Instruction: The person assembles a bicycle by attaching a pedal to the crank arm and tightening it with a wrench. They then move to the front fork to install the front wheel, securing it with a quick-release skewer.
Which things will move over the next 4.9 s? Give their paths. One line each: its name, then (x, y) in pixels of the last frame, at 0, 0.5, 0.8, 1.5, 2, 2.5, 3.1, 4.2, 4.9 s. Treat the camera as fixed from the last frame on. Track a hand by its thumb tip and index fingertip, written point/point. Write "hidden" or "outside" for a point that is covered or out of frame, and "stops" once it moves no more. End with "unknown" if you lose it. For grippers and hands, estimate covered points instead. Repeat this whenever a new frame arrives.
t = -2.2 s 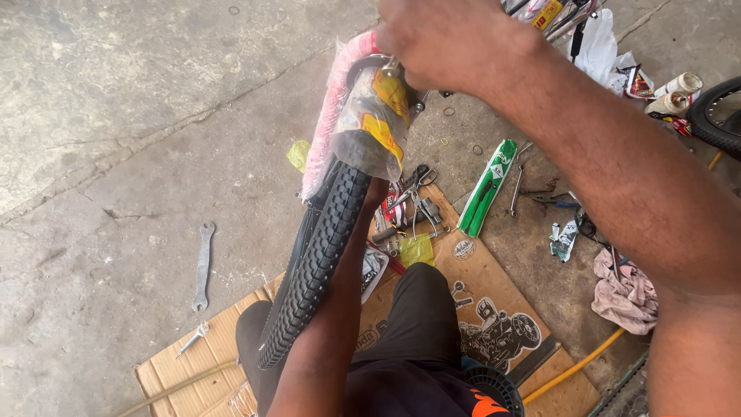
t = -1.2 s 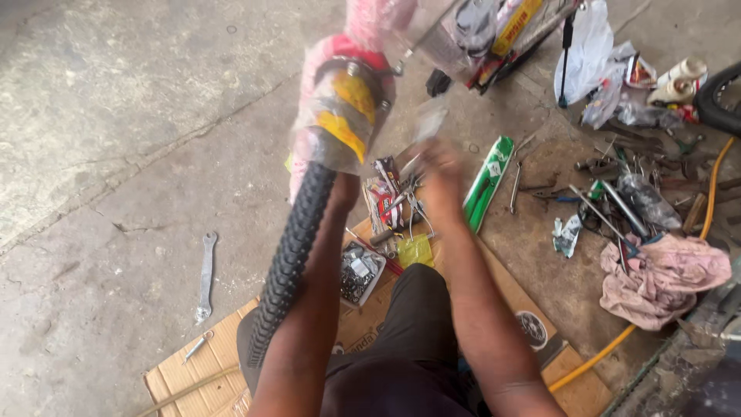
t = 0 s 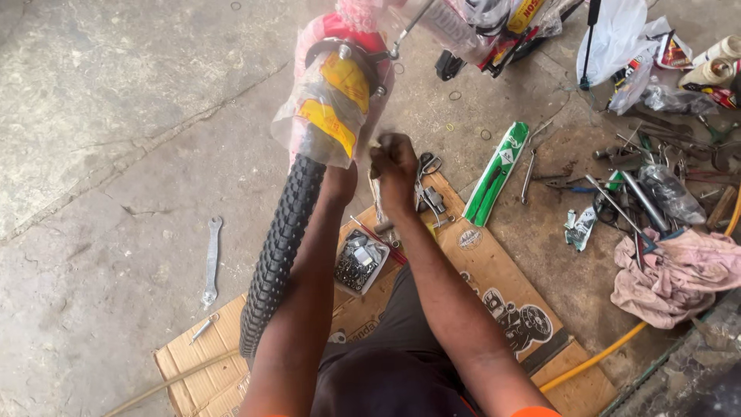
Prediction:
bicycle front wheel with wrapped fork: (294, 211) (296, 212) (297, 211) (280, 209) stops
small steel open-end wrench: (380, 156) (393, 119) (389, 115) (377, 141) (373, 183) (350, 169) (364, 176) (365, 150) (387, 134)
left hand: (356, 146)/(356, 127) (359, 147)/(361, 131) (360, 127)/(355, 114) (350, 138)/(353, 128) (341, 137)/(356, 136) (340, 147)/(344, 138) (342, 138)/(351, 133) (345, 148)/(341, 130) (345, 156)/(345, 136)
right hand: (376, 144)/(378, 141) (370, 113)/(363, 112) (373, 107)/(368, 126) (363, 126)/(361, 130) (379, 145)/(367, 149) (365, 136)/(355, 138) (362, 143)/(362, 146) (364, 129)/(359, 135) (365, 120)/(362, 123)

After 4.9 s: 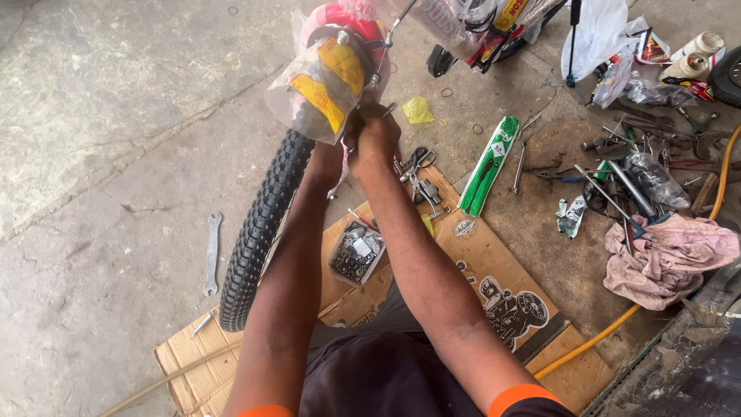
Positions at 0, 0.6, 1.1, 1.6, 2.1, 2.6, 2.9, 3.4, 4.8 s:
small steel open-end wrench: (383, 115) (384, 116) (384, 113) (392, 119) (414, 155) (417, 165) (424, 168) (429, 170) (449, 192)
black brake pad: hidden hidden hidden hidden hidden (368, 137) (382, 146) (389, 148) (410, 171)
left hand: (343, 143)/(342, 123) (344, 123)/(350, 121) (341, 119)/(347, 107) (343, 121)/(351, 110) (344, 117)/(349, 106) (370, 154)/(360, 136) (378, 159)/(372, 144) (383, 163)/(380, 147) (411, 188)/(407, 170)
right hand: (362, 102)/(359, 105) (359, 108)/(358, 113) (356, 103)/(351, 102) (368, 112)/(367, 102) (388, 148)/(390, 140) (389, 158)/(389, 148) (393, 159)/(394, 151) (398, 164)/(398, 156) (421, 186)/(421, 176)

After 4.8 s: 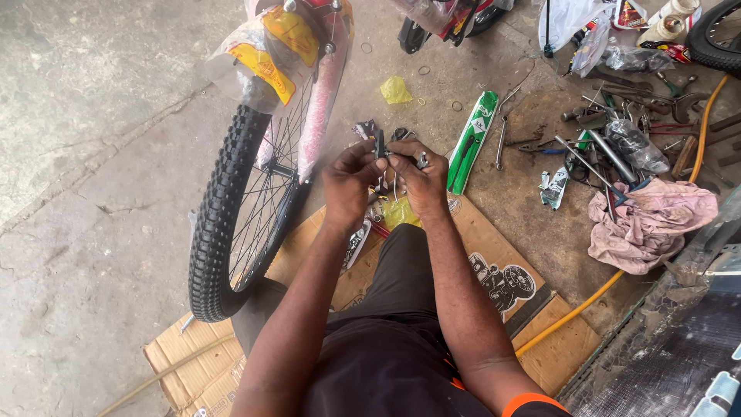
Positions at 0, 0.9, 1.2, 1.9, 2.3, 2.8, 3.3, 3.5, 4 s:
bicycle front wheel with wrapped fork: (255, 174) (255, 174) (255, 174) (255, 174) (255, 174) (255, 174) (261, 168) (302, 153) (306, 168)
small steel open-end wrench: (420, 163) (403, 159) (395, 165) (406, 167) (399, 180) (415, 210) (390, 187) (389, 120) (257, 43)
black brake pad: (380, 145) (369, 141) (379, 143) (374, 147) (377, 151) (407, 186) hidden hidden hidden
left hand: (382, 162)/(377, 145) (376, 157)/(372, 142) (382, 161)/(377, 142) (376, 161)/(373, 146) (377, 168)/(373, 152) (360, 171)/(349, 147) (267, 169)/(232, 127) (322, 175)/(288, 145) (290, 141)/(298, 134)
right hand: (391, 159)/(391, 149) (381, 154)/(379, 144) (393, 137)/(384, 153) (411, 131)/(392, 120) (384, 154)/(379, 156) (409, 171)/(408, 180) (395, 174)/(389, 171) (394, 128)/(384, 114) (264, 52)/(263, 42)

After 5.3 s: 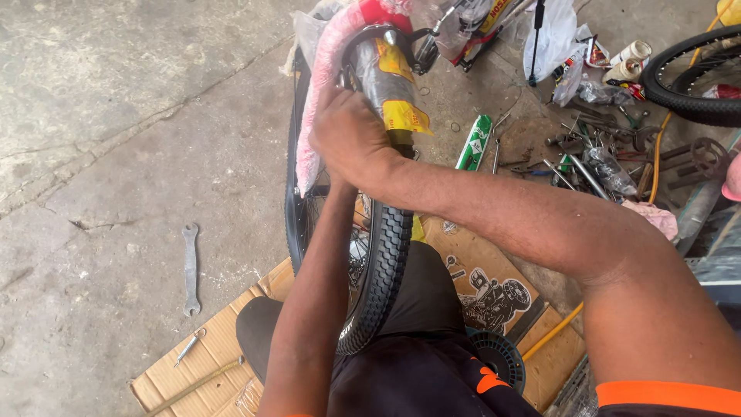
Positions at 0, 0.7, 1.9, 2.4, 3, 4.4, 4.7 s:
bicycle front wheel with wrapped fork: (365, 208) (368, 207) (370, 191) (364, 192) (365, 181) (368, 187) (366, 190)
small steel open-end wrench: (342, 87) (342, 92) hidden (263, 17) outside (336, 16) (339, 7)
left hand: (360, 126)/(355, 116) (361, 129)/(360, 121) (356, 98)/(335, 80) (338, 84)/(338, 71) (343, 83)/(341, 79) (337, 74)/(336, 79) (336, 79)/(334, 79)
right hand: (347, 124)/(347, 95) (340, 126)/(349, 109) (336, 78)/(360, 56) outside outside (340, 25)/(328, 17) (341, 23)/(325, 12)

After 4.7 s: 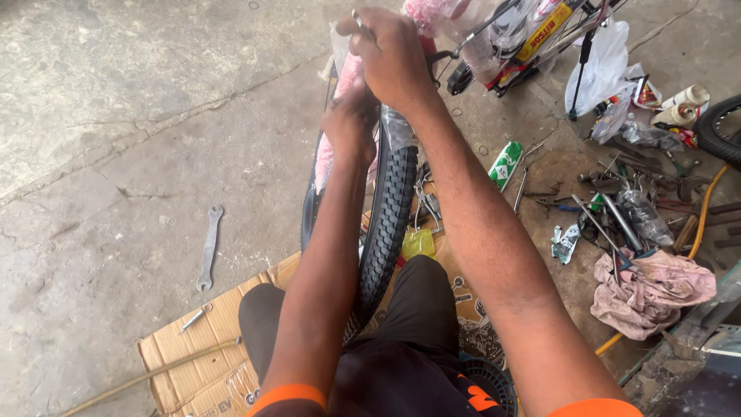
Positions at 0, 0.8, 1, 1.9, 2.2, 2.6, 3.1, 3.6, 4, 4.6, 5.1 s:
bicycle front wheel with wrapped fork: (373, 195) (380, 194) (380, 199) (379, 201) (378, 203) (380, 202) (379, 204) (379, 202) (379, 206) (370, 219) (369, 203)
small steel open-end wrench: (359, 23) (356, 25) (358, 19) (360, 18) (360, 20) (360, 20) (360, 20) (359, 19) (339, 36) (315, 155) (366, 252)
left hand: (356, 88)/(355, 88) (356, 84)/(360, 76) (354, 83)/(359, 82) (349, 81)/(350, 93) (356, 95)/(357, 83) (354, 98)/(364, 80) (352, 97)/(362, 81) (363, 106)/(364, 83) (366, 109)/(362, 95) (309, 115)/(317, 106) (331, 66)/(331, 63)
right hand: (359, 37)/(346, 27) (358, 38)/(342, 24) (357, 36)/(342, 21) (359, 37)/(343, 23) (356, 36)/(343, 22) (357, 37)/(342, 22) (355, 36)/(343, 24) (356, 37)/(342, 23) (346, 38)/(335, 26) (310, 137)/(310, 137) (350, 258)/(337, 209)

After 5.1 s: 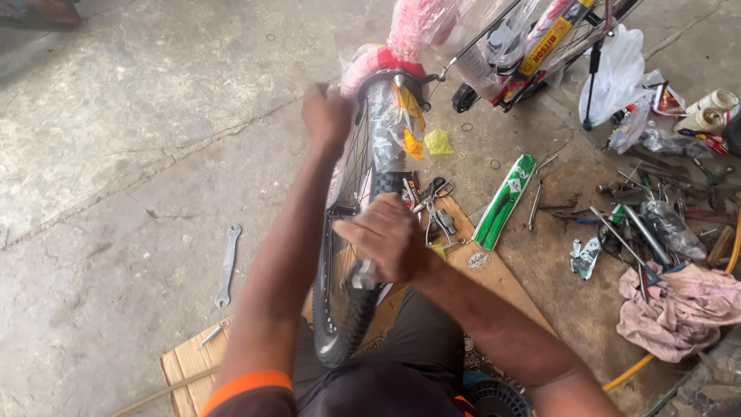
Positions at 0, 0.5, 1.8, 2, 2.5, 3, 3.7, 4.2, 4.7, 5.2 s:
bicycle front wheel with wrapped fork: (368, 220) (335, 197) (327, 227) stops
small steel open-end wrench: (364, 269) (258, 242) (412, 261) (442, 267) (401, 259) (398, 247) (426, 238) (416, 244) (427, 244) (438, 236)
black brake pad: hidden hidden (348, 209) (379, 243) (388, 229) (389, 225) (404, 243) (407, 251) (413, 249) (424, 248)
left hand: (336, 91)/(336, 88) (338, 88)/(341, 85) (329, 205)/(350, 200) (362, 233)/(385, 231) (371, 227)/(389, 220) (374, 225)/(388, 212) (412, 249)/(412, 237) (417, 254)/(416, 231) (419, 256)/(420, 232) (429, 257)/(427, 215)
right hand: (346, 275)/(336, 227) (267, 212)/(264, 187) (388, 240)/(378, 220) (421, 245)/(414, 231) (404, 261)/(403, 239) (396, 251)/(402, 254) (423, 239)/(427, 240) (422, 248)/(418, 234) (433, 243)/(432, 234) (431, 243)/(439, 239)

